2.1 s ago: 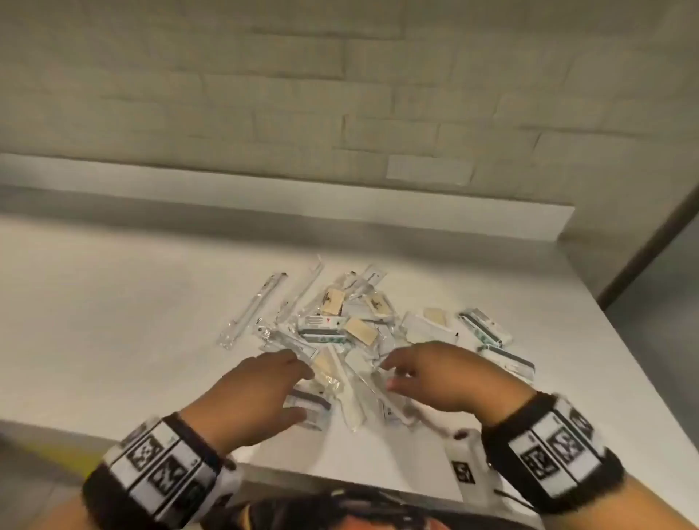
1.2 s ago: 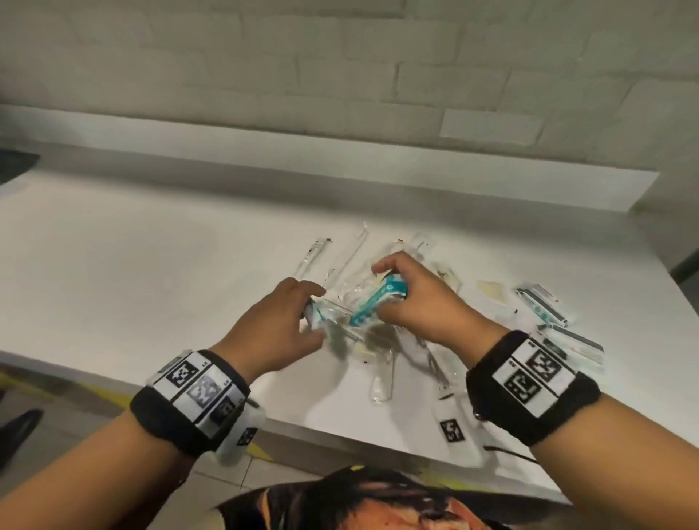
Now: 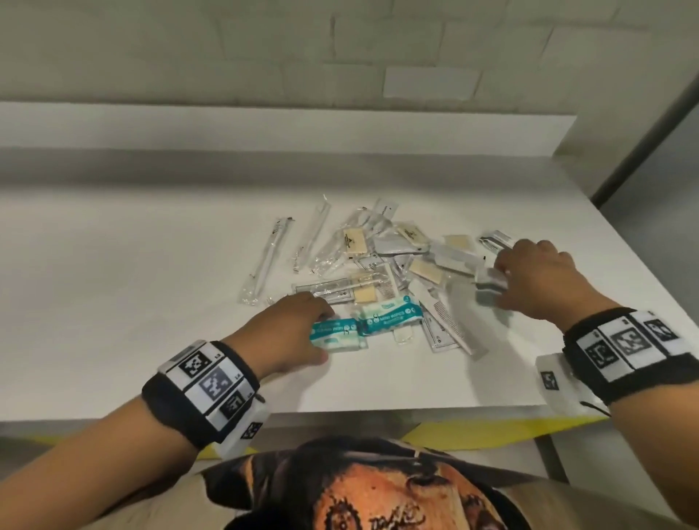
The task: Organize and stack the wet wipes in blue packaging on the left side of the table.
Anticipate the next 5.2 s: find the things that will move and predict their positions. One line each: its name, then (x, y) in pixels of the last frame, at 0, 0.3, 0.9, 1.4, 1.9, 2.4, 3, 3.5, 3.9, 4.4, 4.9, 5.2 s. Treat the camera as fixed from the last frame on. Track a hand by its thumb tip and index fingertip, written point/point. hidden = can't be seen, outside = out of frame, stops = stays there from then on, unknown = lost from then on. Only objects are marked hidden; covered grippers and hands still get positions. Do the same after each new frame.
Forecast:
teal wet wipes pack: (336, 333) (325, 335) (318, 322) (341, 305) (368, 303) hidden hidden hidden hidden (210, 222) (193, 237) (193, 237)
teal wet wipes pack: (390, 315) (390, 315) (373, 314) (329, 324) (373, 320) (403, 317) (344, 289) (239, 266) (208, 240) (194, 230) (198, 214) (201, 217)
teal wet wipes pack: (491, 281) (345, 360) (333, 353) (338, 352) (374, 344) (404, 338) (355, 309) (248, 289) (208, 257) (169, 244) stops
teal wet wipes pack: (536, 279) (536, 279) (536, 279) (536, 279) (531, 276) (522, 261) hidden hidden hidden hidden (367, 220) (367, 220)
teal wet wipes pack: (496, 242) (496, 242) (496, 242) (496, 242) (496, 242) (500, 240) (469, 172) (227, 234) (311, 260) (326, 243) (341, 225) (341, 225)
left hand: (331, 356)/(338, 313) (333, 384)/(337, 302) (325, 367)/(331, 296) (336, 371)/(345, 293) (357, 363)/(350, 299) (375, 355)/(363, 284) (339, 330)/(327, 263) (265, 329)/(269, 274) (243, 303)/(254, 252) (241, 282)/(242, 254) (242, 267)/(239, 233) (233, 261)/(238, 236)
right hand: (482, 300)/(499, 279) (356, 380)/(343, 341) (406, 313)/(386, 297) (387, 294)/(382, 279) (524, 274)/(537, 262) (505, 259)/(503, 238) (481, 192)/(493, 168) (236, 254)/(235, 230) (328, 263)/(307, 245) (327, 298)/(323, 279) (249, 257)/(247, 239) (253, 260)/(250, 238)

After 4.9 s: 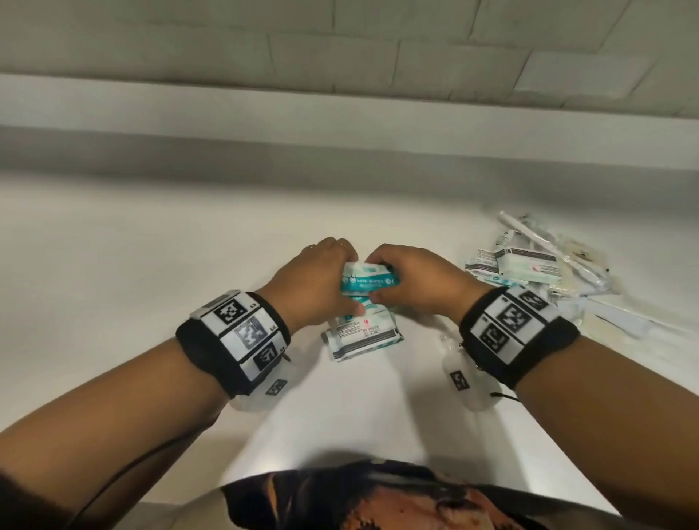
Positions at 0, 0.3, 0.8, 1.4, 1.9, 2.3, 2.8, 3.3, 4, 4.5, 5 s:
teal wet wipes pack: (366, 305) (366, 305) (366, 313) (398, 307) (381, 291) (375, 290) (374, 289) (372, 286) (384, 271) stops
teal wet wipes pack: (368, 279) (365, 279) (370, 281) (372, 268) (378, 260) (374, 264) (372, 263) (372, 262) (382, 248) stops
teal wet wipes pack: (363, 334) (363, 334) (363, 334) (363, 334) (363, 334) (389, 340) (384, 351) (364, 326) (385, 298) (380, 298) (380, 292)
teal wet wipes pack: (529, 263) (529, 263) (529, 263) (529, 263) (529, 263) (529, 263) (529, 263) (529, 263) (444, 305) (382, 335) (376, 350)
left hand: (364, 312)/(356, 265) (351, 302)/(352, 269) (352, 285)/(357, 277) (355, 263)/(366, 250) (363, 313)/(374, 240) (357, 304)/(373, 240) (353, 305)/(370, 244) (350, 306)/(365, 244) (375, 311)/(374, 234) (367, 304)/(369, 243) (364, 314)/(370, 241)
right hand: (371, 298)/(365, 274) (373, 300)/(363, 269) (398, 306)/(383, 302) (390, 316)/(401, 283) (373, 369)/(369, 328) (391, 313)/(403, 323) (403, 335)/(378, 321) (378, 329)/(371, 308) (517, 265)/(503, 252) (402, 353)/(403, 330) (371, 329)/(377, 311)

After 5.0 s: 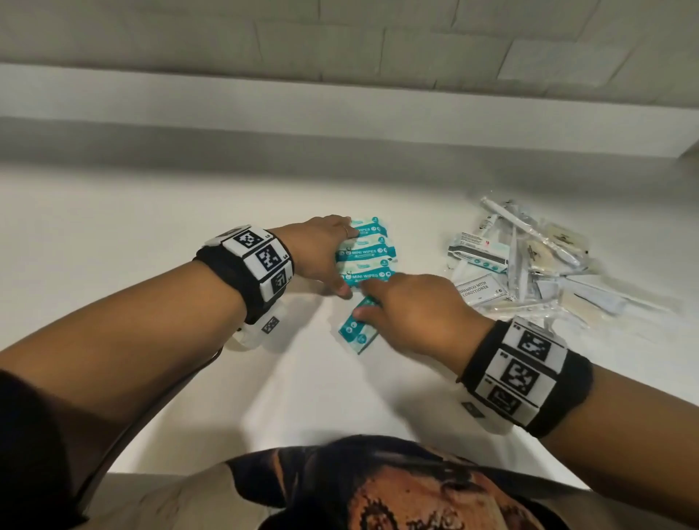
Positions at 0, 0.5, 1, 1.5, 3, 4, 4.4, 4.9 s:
teal wet wipes pack: (366, 249) (366, 249) (368, 249) (368, 249) (359, 146) (349, 137) stops
teal wet wipes pack: (365, 228) (364, 227) (365, 227) (365, 227) (354, 132) (349, 122) stops
teal wet wipes pack: (366, 272) (363, 275) (372, 274) (372, 274) hidden (349, 155) stops
teal wet wipes pack: (362, 327) (364, 311) (370, 310) (370, 310) (344, 190) (348, 174) stops
teal wet wipes pack: (478, 252) (478, 252) (454, 238) (404, 338) (340, 208) (349, 196) stops
left hand: (351, 294)/(357, 225) (358, 292)/(356, 226) (358, 294)/(358, 225) (357, 294)/(357, 226) (364, 162)/(348, 152) (334, 87)/(357, 134) (323, 92)/(344, 136) (324, 99)/(357, 143)
right hand: (357, 306)/(364, 291) (386, 312)/(372, 293) (451, 259)/(440, 214) (414, 361)/(399, 318) (340, 219)/(346, 161) (376, 103)/(350, 132) (397, 107)/(384, 141) (351, 215)/(347, 168)

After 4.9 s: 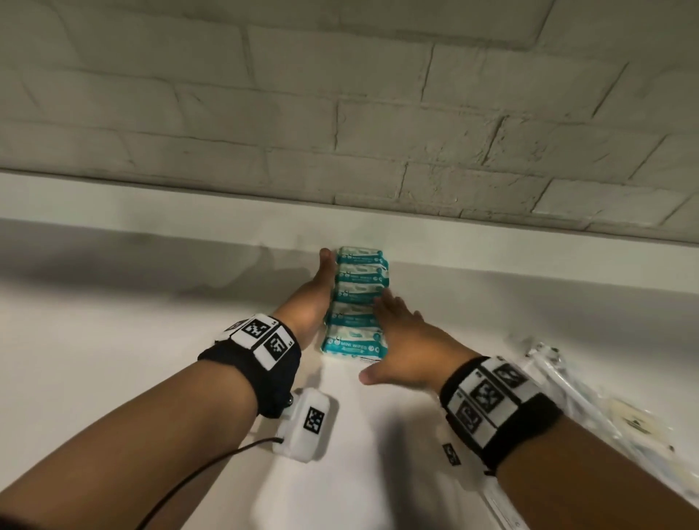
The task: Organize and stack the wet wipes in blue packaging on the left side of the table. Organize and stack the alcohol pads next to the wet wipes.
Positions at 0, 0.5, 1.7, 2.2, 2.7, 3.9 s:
left hand: (334, 244)/(370, 279) (332, 222)/(369, 270) outside/(508, 519) outside/(614, 486) (576, 503)/(550, 438) (582, 468)/(534, 445)
right hand: (359, 376)/(357, 305) (356, 317)/(362, 269) outside outside outside outside

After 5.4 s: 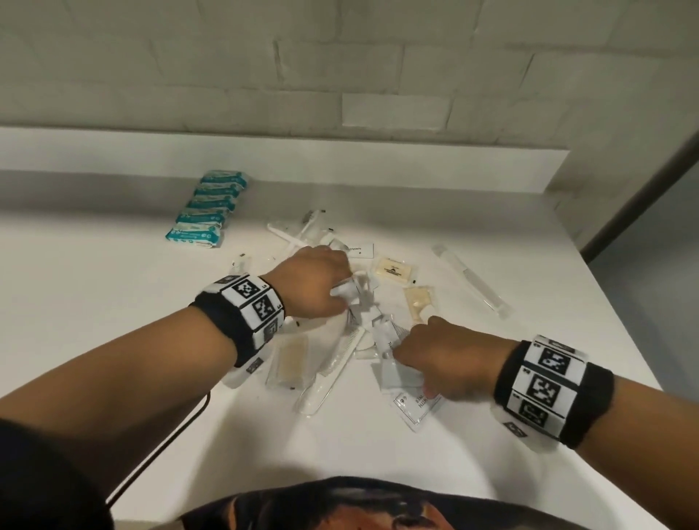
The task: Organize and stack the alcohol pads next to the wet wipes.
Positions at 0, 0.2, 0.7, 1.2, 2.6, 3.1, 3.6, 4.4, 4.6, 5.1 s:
bunch of white sachets: (401, 372) (405, 373) (420, 283) (331, 320) (257, 255) (270, 258) (278, 259) (274, 268) (269, 271) (295, 264)
left hand: (348, 302)/(345, 287) (337, 335)/(359, 313) (214, 247)/(213, 240) (248, 309)/(257, 293) (267, 230)/(278, 229) (282, 269)/(290, 236) (284, 268)/(292, 231) (278, 271)/(282, 236) (269, 254)/(270, 231) (267, 291)/(281, 246)
right hand: (422, 378)/(408, 363) (424, 373)/(417, 365) (421, 300)/(428, 294) (342, 331)/(340, 313) (332, 262)/(300, 260) (315, 229)/(324, 208) (293, 263)/(285, 237) (289, 285)/(290, 256) (282, 294)/(278, 275) (307, 238)/(302, 218)

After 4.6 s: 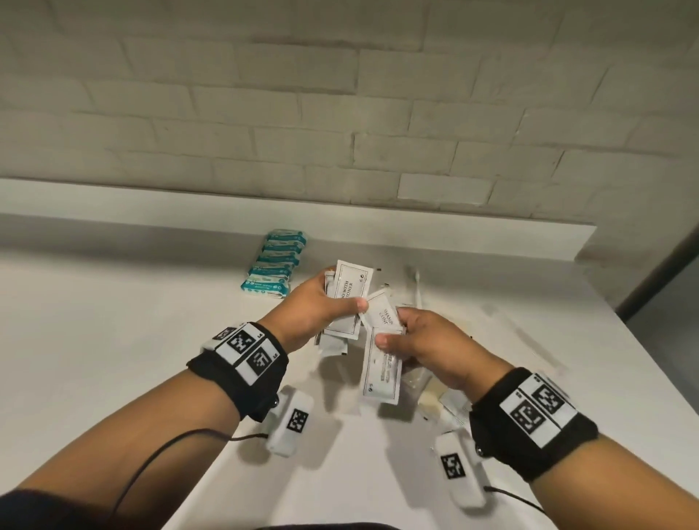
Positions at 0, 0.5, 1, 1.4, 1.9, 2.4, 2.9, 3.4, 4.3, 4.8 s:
bunch of white sachets: (364, 322) (390, 317) (386, 325) (379, 317) (379, 298) (388, 297) (448, 292) (403, 264) (382, 295) (370, 305)
left hand: (369, 308)/(361, 287) (365, 340)/(374, 300) (378, 284)/(388, 280) (390, 323)/(389, 277) (371, 265)/(376, 262) (356, 255)/(373, 290) (364, 294)/(365, 275) (356, 256)/(380, 256) (355, 269)/(409, 273) (382, 294)/(390, 284)
right hand: (377, 344)/(370, 327) (403, 295)/(399, 278) (392, 324)/(378, 293) (388, 284)/(381, 300) (366, 316)/(362, 297) (398, 290)/(393, 278) (425, 305)/(423, 289) (397, 274)/(409, 240) (371, 310)/(371, 268) (356, 320)/(380, 267)

